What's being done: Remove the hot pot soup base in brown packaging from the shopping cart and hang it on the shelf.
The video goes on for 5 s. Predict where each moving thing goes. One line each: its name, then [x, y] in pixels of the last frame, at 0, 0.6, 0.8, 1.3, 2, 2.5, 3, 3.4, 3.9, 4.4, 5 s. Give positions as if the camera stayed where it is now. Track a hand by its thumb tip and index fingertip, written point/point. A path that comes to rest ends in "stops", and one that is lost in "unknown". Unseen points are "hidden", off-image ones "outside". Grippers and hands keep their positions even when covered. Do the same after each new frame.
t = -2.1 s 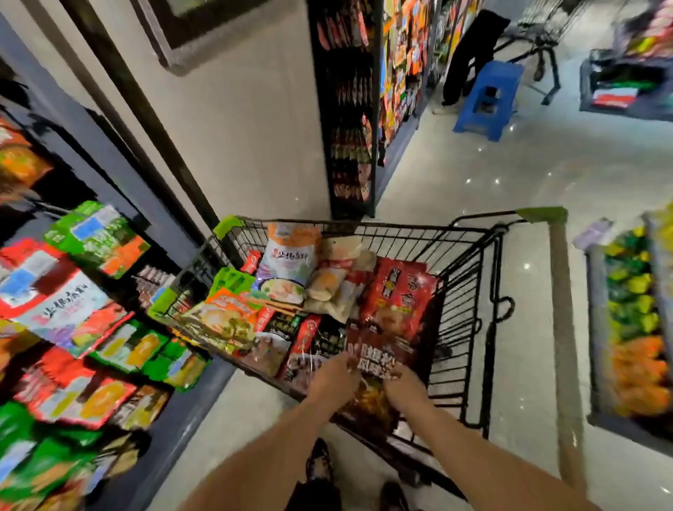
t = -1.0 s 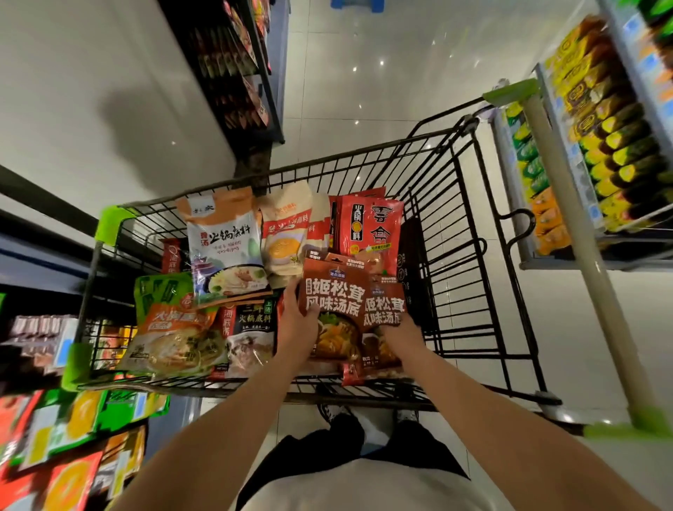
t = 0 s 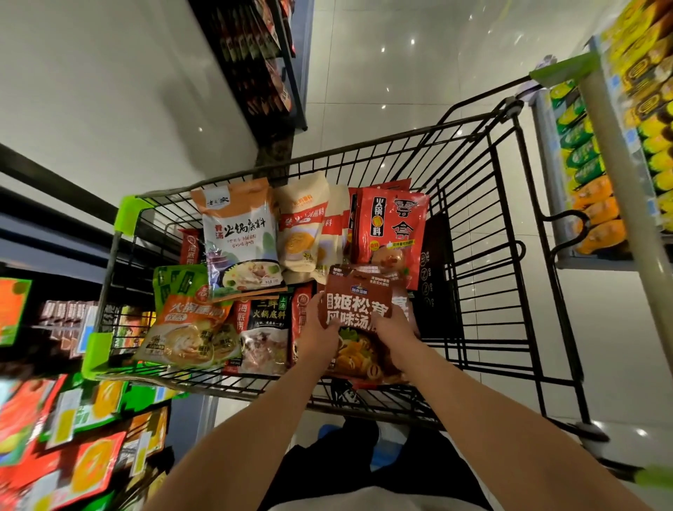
brown soup base packets: [355, 320] [367, 324] [363, 317] [357, 309] [361, 276] [271, 287] [28, 333] outside outside outside outside
left hand: [334, 318]/[321, 292] [352, 320]/[336, 314] [347, 311]/[333, 307] [341, 302]/[322, 295] [321, 287]/[302, 286] [247, 284]/[248, 286] outside outside outside outside outside
right hand: [373, 311]/[378, 303] [398, 304]/[392, 302] [395, 294]/[384, 297] [388, 316]/[393, 315] [415, 264]/[416, 248] [277, 274]/[294, 249] [28, 315]/[56, 291] outside outside outside outside

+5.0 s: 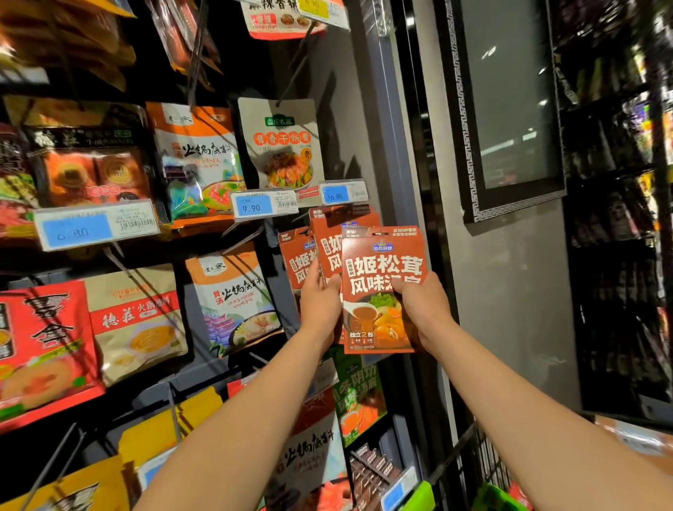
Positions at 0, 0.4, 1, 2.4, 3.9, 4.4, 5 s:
brown soup base packets: [379, 286] [364, 291] [361, 296] [368, 287] [351, 267] [338, 271] [334, 286]
left hand: [335, 274]/[320, 251] [318, 277]/[311, 264] [313, 286]/[323, 286] [317, 265]/[317, 261] [326, 266]/[314, 256] [320, 284]/[306, 281] [325, 292]/[313, 282]
right hand: [391, 272]/[395, 272] [376, 278]/[384, 271] [369, 285]/[376, 277] [384, 270]/[391, 263] [370, 273]/[373, 265] [353, 273]/[351, 262] [349, 272]/[350, 264]

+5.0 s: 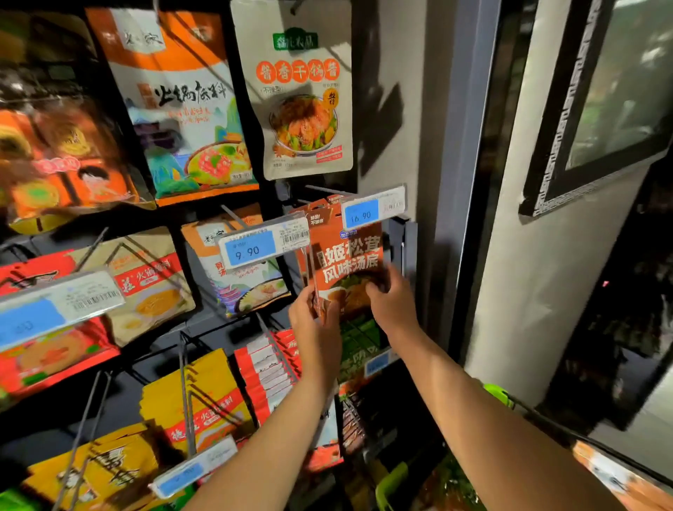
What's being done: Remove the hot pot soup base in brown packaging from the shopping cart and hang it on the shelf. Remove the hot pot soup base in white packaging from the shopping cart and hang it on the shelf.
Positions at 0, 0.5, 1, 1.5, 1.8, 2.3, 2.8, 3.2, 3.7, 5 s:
brown soup base packets: [348, 261] [351, 282] stops
white and orange soup base packets: outside outside outside outside outside outside outside outside [567, 508] [447, 463]
left hand: [336, 301]/[324, 285] [437, 477]/[448, 472] outside outside outside/[549, 509] [535, 502]/[503, 471] [506, 494]/[494, 483] [516, 483]/[507, 486] outside/[514, 487] [398, 433]/[401, 430]
right hand: [367, 279]/[369, 264] [474, 474]/[467, 457] outside outside outside outside outside outside outside [453, 461]/[471, 452]

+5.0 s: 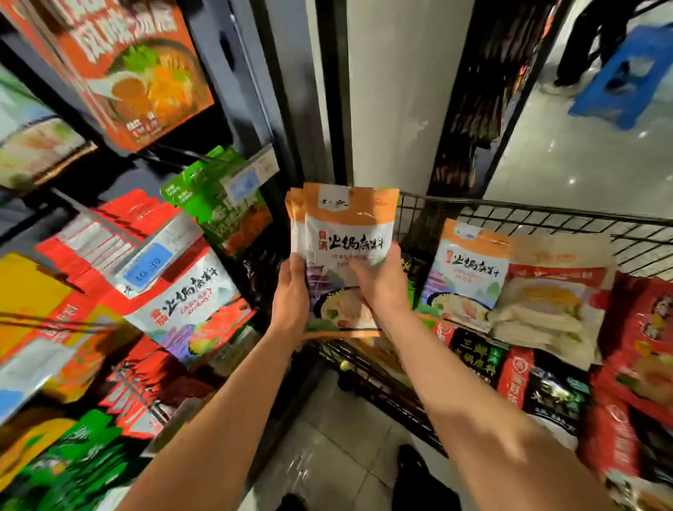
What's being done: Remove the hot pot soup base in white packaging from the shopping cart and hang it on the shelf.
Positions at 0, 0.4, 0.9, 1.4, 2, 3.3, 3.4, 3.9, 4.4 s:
white and orange soup base packets: [347, 260] [332, 270] [196, 265] [97, 216] [111, 211] [102, 207] [109, 204] [95, 216] [93, 205]
left hand: [294, 255]/[299, 254] [286, 279]/[284, 268] [96, 281]/[84, 248] outside outside outside outside outside outside
right hand: [353, 257]/[367, 244] [337, 279]/[359, 251] [210, 268]/[228, 248] [109, 227]/[128, 177] [147, 194]/[157, 181] [120, 168]/[117, 149] [121, 163]/[122, 145] [110, 184]/[119, 157] [107, 169]/[105, 146]

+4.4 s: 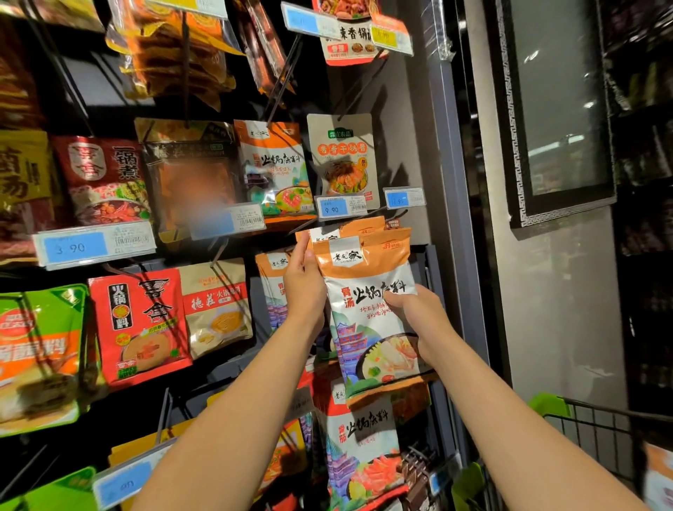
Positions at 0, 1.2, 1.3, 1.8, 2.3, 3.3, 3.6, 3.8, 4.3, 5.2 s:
white and orange soup base packets: [371, 312] [367, 306] [368, 308] [360, 298] [370, 308] [376, 304] [373, 302] [366, 304] [352, 302] [343, 302]
left hand: [308, 251]/[305, 234] [310, 261]/[307, 247] [312, 268]/[311, 252] [299, 266]/[300, 253] [326, 268]/[326, 253] [323, 240]/[318, 225] [318, 241]/[316, 226] [311, 250]/[309, 236] [307, 281]/[303, 253] [311, 259]/[309, 237]
right hand: [385, 296]/[387, 288] [379, 292]/[378, 286] [380, 292]/[379, 287] [376, 288]/[374, 281] [386, 300]/[382, 294] [391, 295]/[389, 284] [387, 293]/[383, 283] [382, 295]/[378, 284] [366, 290]/[364, 281] [359, 287]/[356, 281]

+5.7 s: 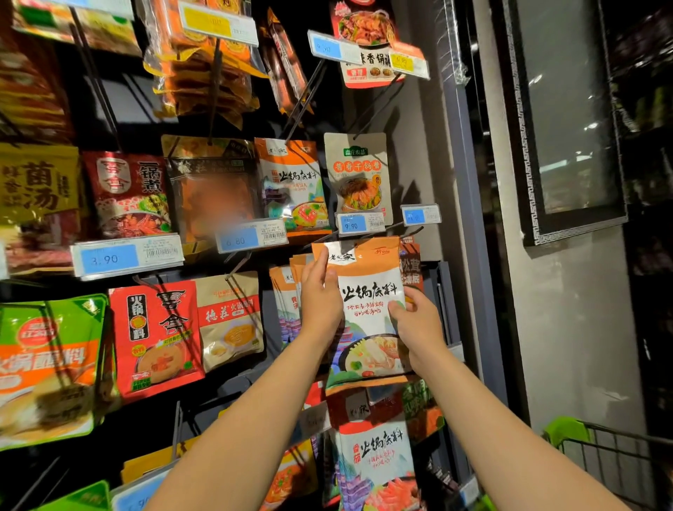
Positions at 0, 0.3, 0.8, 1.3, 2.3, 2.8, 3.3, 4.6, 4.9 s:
white and orange soup base packets: [363, 312] [360, 308] [356, 303] [329, 300] [314, 289] hidden hidden hidden hidden
left hand: [330, 267]/[323, 246] [329, 264]/[322, 244] [342, 312]/[326, 279] [318, 313]/[304, 286] [441, 389]/[448, 389] [658, 499]/[663, 496] outside outside outside
right hand: [392, 302]/[391, 288] [391, 298]/[388, 288] [386, 311]/[382, 301] [354, 313]/[354, 311] [479, 411]/[469, 404] outside outside outside outside

